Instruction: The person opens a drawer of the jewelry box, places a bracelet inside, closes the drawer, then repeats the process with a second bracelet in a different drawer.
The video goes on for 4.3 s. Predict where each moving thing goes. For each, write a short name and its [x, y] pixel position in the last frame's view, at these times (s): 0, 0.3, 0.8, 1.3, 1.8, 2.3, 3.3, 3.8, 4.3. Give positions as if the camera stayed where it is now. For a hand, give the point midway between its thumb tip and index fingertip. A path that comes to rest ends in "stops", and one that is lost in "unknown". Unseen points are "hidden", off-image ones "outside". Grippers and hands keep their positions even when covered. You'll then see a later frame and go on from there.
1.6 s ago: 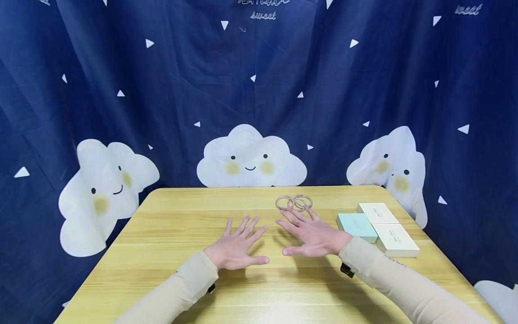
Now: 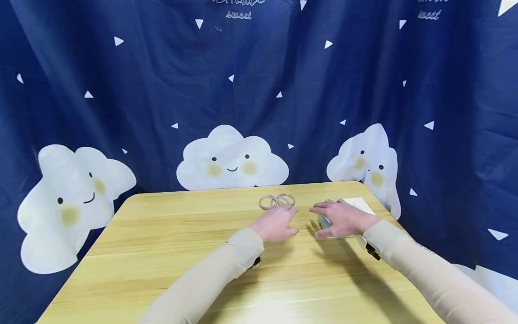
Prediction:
mint green jewelry box with sliding drawer: [325, 222] [325, 222] [325, 222] [338, 222] [338, 220] [337, 220] [336, 222] [331, 222] [319, 223]
left hand: [297, 220] [307, 216] [317, 218] [326, 222] [328, 223] [329, 224] [328, 223] [320, 222] [310, 221]
right hand: [311, 224] [319, 222] [329, 222] [333, 222] [335, 223] [335, 223] [333, 223] [324, 221] [315, 221]

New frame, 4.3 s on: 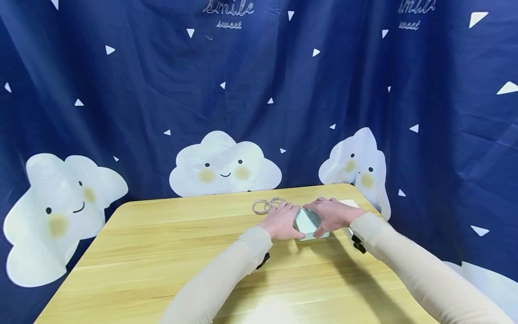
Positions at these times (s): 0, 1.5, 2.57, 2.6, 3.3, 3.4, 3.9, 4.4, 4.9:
mint green jewelry box with sliding drawer: [309, 223] [267, 230] [236, 234] [236, 234] [221, 238] [220, 238] [213, 241] stops
left hand: [303, 223] [260, 229] [228, 233] [227, 233] [213, 236] [212, 236] [204, 238] [200, 240] [203, 242]
right hand: [307, 223] [263, 229] [232, 234] [231, 234] [217, 238] [216, 239] [209, 241] stops

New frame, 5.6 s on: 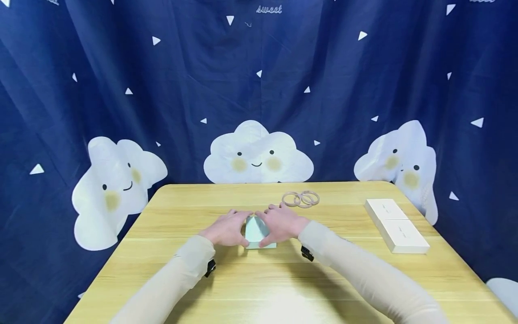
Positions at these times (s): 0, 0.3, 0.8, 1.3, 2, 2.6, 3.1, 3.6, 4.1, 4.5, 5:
mint green jewelry box with sliding drawer: [259, 231] [266, 233] [269, 233] stops
left hand: [250, 229] [257, 230] [260, 231] [260, 231] [266, 226] [271, 215] [268, 212] [267, 212] unknown
right hand: [255, 231] [261, 231] [265, 233] [270, 232] [272, 230] [292, 226] [294, 226] [295, 227] [289, 231] [287, 234] [285, 236]

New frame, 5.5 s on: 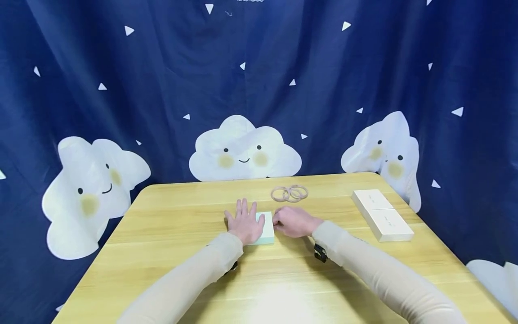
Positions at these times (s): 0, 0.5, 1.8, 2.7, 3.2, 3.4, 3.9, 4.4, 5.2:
right hand: [273, 231] [278, 230] [296, 228] [297, 230] [296, 231] [296, 230] [296, 227] [298, 211] [292, 197]

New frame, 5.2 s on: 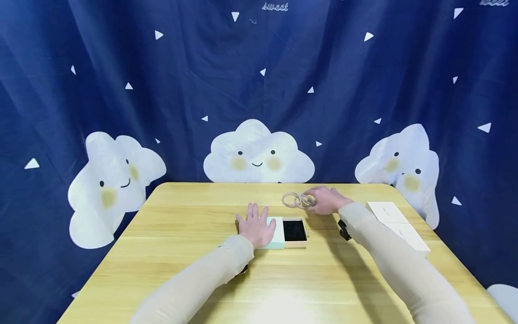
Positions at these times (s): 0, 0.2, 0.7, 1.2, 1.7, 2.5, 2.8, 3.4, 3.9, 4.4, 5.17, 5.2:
right hand: [304, 203] [302, 203] [303, 200] [303, 199] [303, 198] [303, 198] [303, 197] [305, 197] [303, 199] [300, 203] [299, 213] [299, 214]

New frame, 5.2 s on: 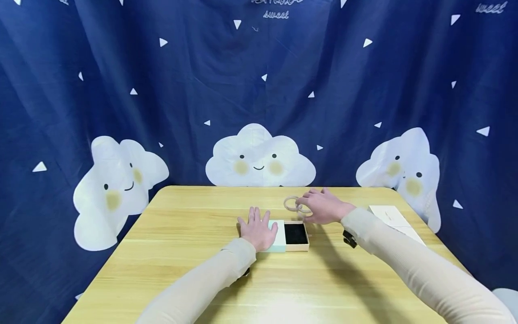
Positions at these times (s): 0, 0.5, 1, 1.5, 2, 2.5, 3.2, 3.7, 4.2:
pale pink bangle bracelet: [305, 211] [301, 217] [297, 225] [296, 228] stops
right hand: [300, 216] [296, 221] [292, 229] [289, 232] [289, 234] [288, 234] [288, 233] [296, 234] [299, 239]

